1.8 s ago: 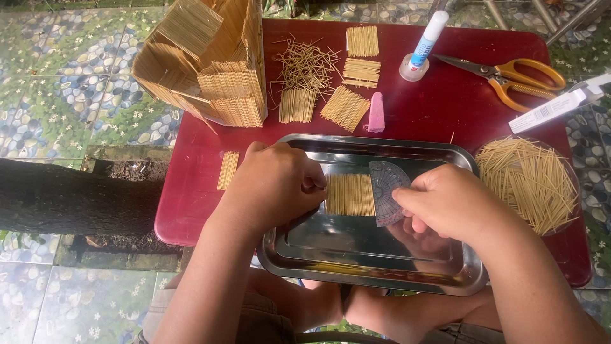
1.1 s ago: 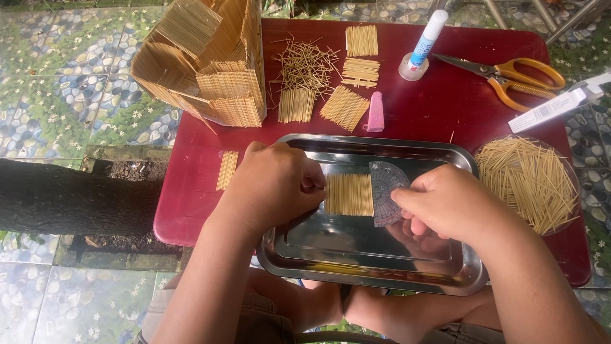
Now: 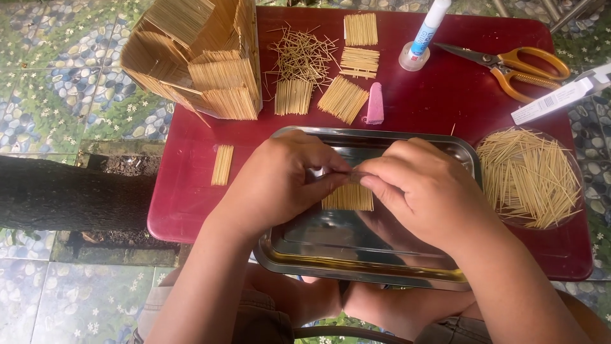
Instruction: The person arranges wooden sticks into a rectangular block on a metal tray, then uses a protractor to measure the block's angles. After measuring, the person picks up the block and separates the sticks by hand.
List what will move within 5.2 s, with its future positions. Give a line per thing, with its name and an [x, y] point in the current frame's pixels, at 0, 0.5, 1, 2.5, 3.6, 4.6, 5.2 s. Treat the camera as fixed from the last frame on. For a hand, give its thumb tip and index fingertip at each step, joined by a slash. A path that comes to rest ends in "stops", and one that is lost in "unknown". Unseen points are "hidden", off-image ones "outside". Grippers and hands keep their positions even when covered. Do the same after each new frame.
clear plastic protractor: [351, 174] [349, 177] [349, 179] [302, 84] [301, 103] [326, 116] [330, 123]
left hand: [350, 179]/[349, 172] [331, 180]/[330, 182] [329, 182]/[329, 183] [287, 107]/[280, 112] [288, 117]/[281, 120] [307, 126]/[297, 134] [314, 131]/[305, 139]
right hand: [368, 179]/[365, 174] [370, 178]/[371, 177] [370, 179]/[369, 177] [437, 132]/[433, 115] [399, 166]/[392, 147] [399, 160]/[395, 140] [401, 160]/[395, 140]

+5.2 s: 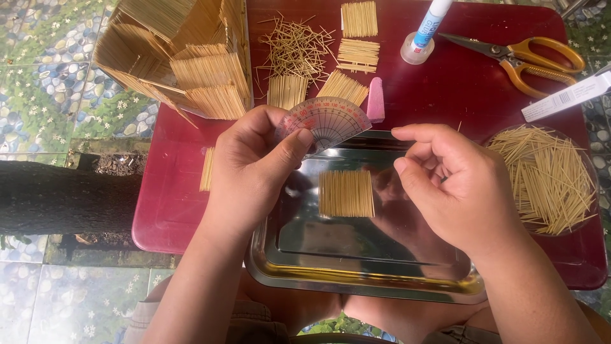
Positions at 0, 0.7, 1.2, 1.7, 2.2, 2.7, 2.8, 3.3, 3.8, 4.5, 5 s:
clear plastic protractor: [325, 123] [364, 178] [398, 155] [418, 168] [418, 179] [445, 254] [444, 254] [445, 258] [444, 258] [441, 253] [440, 253]
left hand: [307, 133]/[297, 141] [356, 183]/[356, 173] [296, 119]/[299, 121] [298, 120]/[303, 123] [300, 124]/[306, 126] [301, 124]/[308, 128] stops
right hand: [403, 162]/[396, 140] [379, 183]/[377, 174] [421, 156]/[416, 157] [442, 165]/[415, 141] [433, 180]/[418, 155] [404, 197]/[378, 200] [403, 199]/[378, 203] [404, 203]/[375, 204] [403, 202]/[375, 202] [405, 194]/[375, 193] [406, 193]/[374, 191]

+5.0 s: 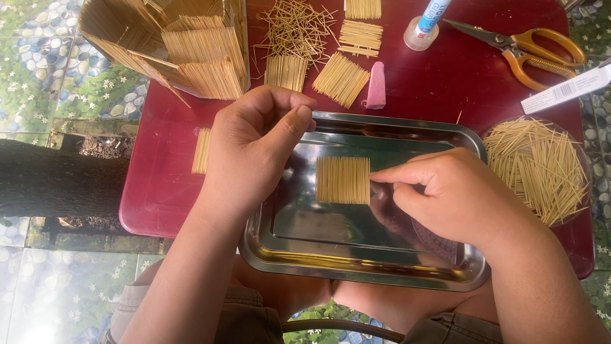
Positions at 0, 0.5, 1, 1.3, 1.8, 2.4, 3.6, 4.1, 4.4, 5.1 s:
clear plastic protractor: [436, 243] [436, 242] [439, 246] [439, 246] [439, 246] [440, 245] [396, 147] [412, 145] [410, 149] [410, 150]
left hand: [305, 107]/[311, 113] [305, 107]/[312, 113] [304, 108]/[311, 113] [304, 108]/[312, 112] [305, 107]/[311, 113] [304, 107]/[311, 113] [363, 159]/[361, 164] [329, 127]/[332, 127] stops
right hand: [406, 182]/[373, 180] [405, 182]/[373, 179] [405, 185]/[374, 184] [402, 188]/[373, 187] [403, 188]/[373, 188] [404, 185]/[374, 187] [407, 166]/[399, 143] [416, 152]/[405, 112] [416, 154]/[400, 120] [413, 156]/[398, 121]

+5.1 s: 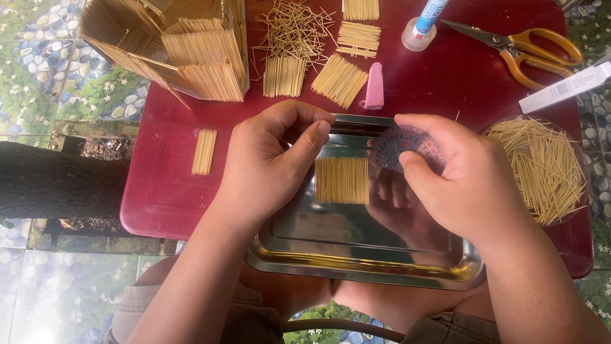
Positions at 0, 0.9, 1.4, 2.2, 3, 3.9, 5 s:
clear plastic protractor: [408, 150] [413, 146] [412, 147] [402, 148] [415, 140] [410, 144] [397, 149]
left hand: [325, 127]/[329, 127] [318, 122]/[323, 118] [307, 113]/[316, 109] [308, 113]/[316, 108] [305, 110]/[313, 107] [307, 112]/[314, 109] [308, 115]/[319, 113]
right hand: [411, 156]/[396, 122] [415, 152]/[404, 114] [415, 152]/[404, 114] [408, 157]/[396, 116] [421, 148]/[415, 116] [417, 153]/[406, 118] [401, 157]/[390, 122]

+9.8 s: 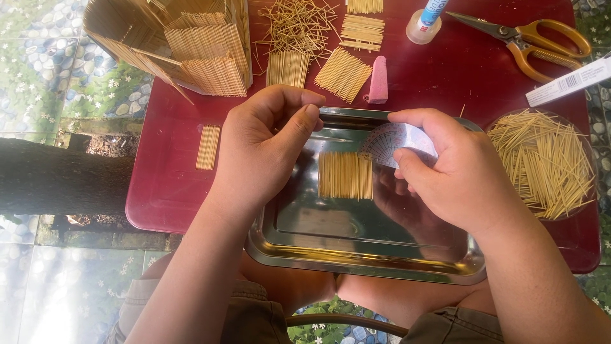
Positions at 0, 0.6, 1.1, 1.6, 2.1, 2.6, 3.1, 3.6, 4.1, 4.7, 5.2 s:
clear plastic protractor: [399, 145] [399, 144] [400, 144] [392, 175] [379, 194] [380, 189] [379, 188] [357, 194] [356, 190] [399, 137] [408, 132]
right hand: [402, 154]/[390, 121] [402, 152]/[391, 120] [403, 152]/[391, 121] [401, 190]/[385, 163] [387, 200]/[390, 210] [387, 195]/[389, 203] [387, 194]/[389, 202] [364, 201]/[367, 201] [365, 195]/[368, 196] [404, 156]/[396, 142] [412, 151]/[403, 130]

